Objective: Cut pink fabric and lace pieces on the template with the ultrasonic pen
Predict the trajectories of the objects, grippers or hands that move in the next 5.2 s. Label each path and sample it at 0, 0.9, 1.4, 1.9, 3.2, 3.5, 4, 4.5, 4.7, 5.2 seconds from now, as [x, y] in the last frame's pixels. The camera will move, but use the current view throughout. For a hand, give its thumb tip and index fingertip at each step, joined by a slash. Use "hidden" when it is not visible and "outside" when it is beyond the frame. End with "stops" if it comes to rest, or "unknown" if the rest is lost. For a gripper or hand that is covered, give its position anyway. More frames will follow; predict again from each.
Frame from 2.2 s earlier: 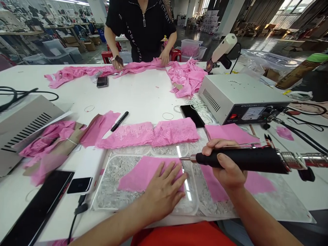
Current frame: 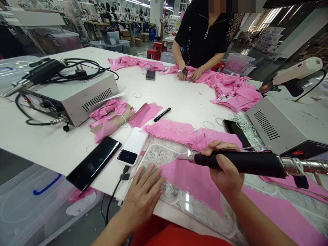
black ultrasonic pen: [251, 163] [243, 168] [231, 172] [225, 172] [276, 170] [279, 169] [315, 185] outside outside outside
left hand: [158, 187]/[166, 179] [157, 190]/[165, 180] [157, 192]/[164, 181] [157, 191]/[164, 182] [165, 183]/[174, 174] [163, 183]/[173, 173] [162, 182]/[173, 174] [161, 183]/[174, 172] stops
right hand: [216, 155]/[218, 151] [208, 159]/[210, 156] [199, 164]/[199, 159] [192, 166]/[193, 162] [240, 159]/[243, 155] [243, 158]/[245, 155] [266, 169]/[267, 164] [276, 172]/[276, 166] [300, 183]/[300, 177] [312, 196]/[307, 187]

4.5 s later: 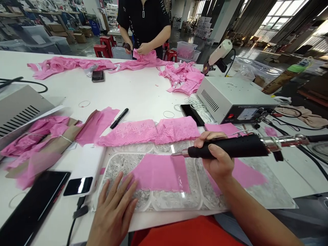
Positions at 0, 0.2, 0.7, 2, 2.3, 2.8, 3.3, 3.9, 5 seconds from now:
black ultrasonic pen: [238, 147] [259, 150] [268, 157] [278, 169] [286, 168] [318, 154] [298, 153] [294, 151] [325, 157]
left hand: [130, 197]/[139, 181] [131, 197]/[139, 181] [132, 196]/[140, 180] [132, 196]/[141, 180] [132, 195]/[140, 181] [211, 189]/[216, 181] [212, 193]/[216, 178] [215, 194]/[217, 178] [223, 208]/[222, 194]
right hand: [210, 146]/[210, 141] [227, 148]/[226, 142] [234, 155]/[231, 149] [244, 172]/[238, 164] [251, 168]/[245, 160] [277, 149]/[275, 143] [265, 149]/[262, 143] [259, 149]/[259, 145] [292, 162]/[281, 156]

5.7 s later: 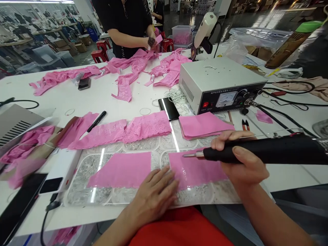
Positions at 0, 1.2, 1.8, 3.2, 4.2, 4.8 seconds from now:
black ultrasonic pen: [277, 150] [293, 150] [299, 150] outside outside outside
left hand: [175, 194]/[179, 181] [171, 177]/[176, 164] [170, 176]/[176, 163] [170, 175]/[177, 162] stops
right hand: [232, 149]/[230, 142] [250, 144]/[252, 138] [254, 142]/[256, 137] [287, 154]/[288, 147] [313, 167]/[316, 159] outside

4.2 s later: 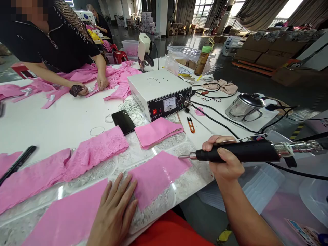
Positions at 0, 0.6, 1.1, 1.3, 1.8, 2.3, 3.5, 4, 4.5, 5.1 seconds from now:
black ultrasonic pen: [249, 152] [273, 160] [271, 159] [270, 158] [269, 157] [270, 157] [215, 159] [215, 159] [215, 159] hidden
pink fabric and lace panel: [156, 176] [156, 176] [156, 176] [156, 176] [156, 176] [156, 176] [132, 180] [82, 222] [82, 220] [67, 234]
right hand: [219, 150]/[218, 144] [239, 156]/[237, 150] [238, 156]/[236, 149] [236, 154]/[234, 148] [234, 153]/[233, 148] [232, 154]/[232, 149] unknown

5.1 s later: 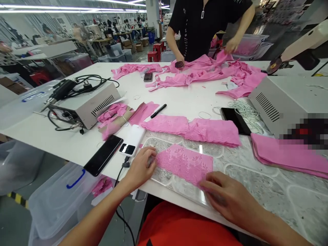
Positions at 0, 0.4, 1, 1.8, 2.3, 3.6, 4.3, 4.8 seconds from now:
pink fabric and lace panel: [184, 164] [185, 165] [179, 151] [199, 128] [210, 128] stops
pink lace piece: hidden hidden hidden hidden hidden [196, 150] [198, 150] [196, 159]
left hand: [154, 159]/[157, 157] [155, 164]/[159, 162] [151, 131]/[153, 135] [180, 132]/[184, 131] [195, 121]/[199, 124] [172, 148]/[171, 152] [189, 160]/[184, 150] [175, 162]/[180, 162]
right hand: [210, 191]/[200, 186] [213, 188]/[205, 189] [206, 149]/[212, 156] [209, 133]/[207, 131] [219, 138]/[214, 134] [211, 163]/[207, 166] [213, 158]/[216, 165] [223, 182]/[225, 191]

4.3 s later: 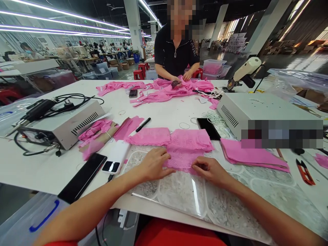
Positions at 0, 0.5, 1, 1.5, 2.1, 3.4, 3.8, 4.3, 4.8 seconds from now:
pink lace piece: [182, 160] [182, 169] [184, 175] [213, 150] [256, 189] [260, 189] [274, 195] [272, 198] [272, 198]
pink lace piece: hidden hidden hidden [183, 180] [201, 179] [203, 181] stops
left hand: [174, 171]/[169, 162] [160, 175]/[165, 174] [155, 191]/[167, 187] [148, 188]/[162, 187] [189, 189]/[197, 182] [206, 193]/[222, 186] [228, 196]/[236, 194] [237, 153]/[235, 147] [241, 151]/[237, 146]
right hand: [193, 165]/[196, 172] [202, 187]/[205, 196] [157, 162]/[156, 162] [231, 142]/[230, 144] [310, 209]/[309, 208] [305, 204]/[294, 195] [307, 204]/[295, 199] [260, 154]/[254, 151] [261, 154]/[255, 150]

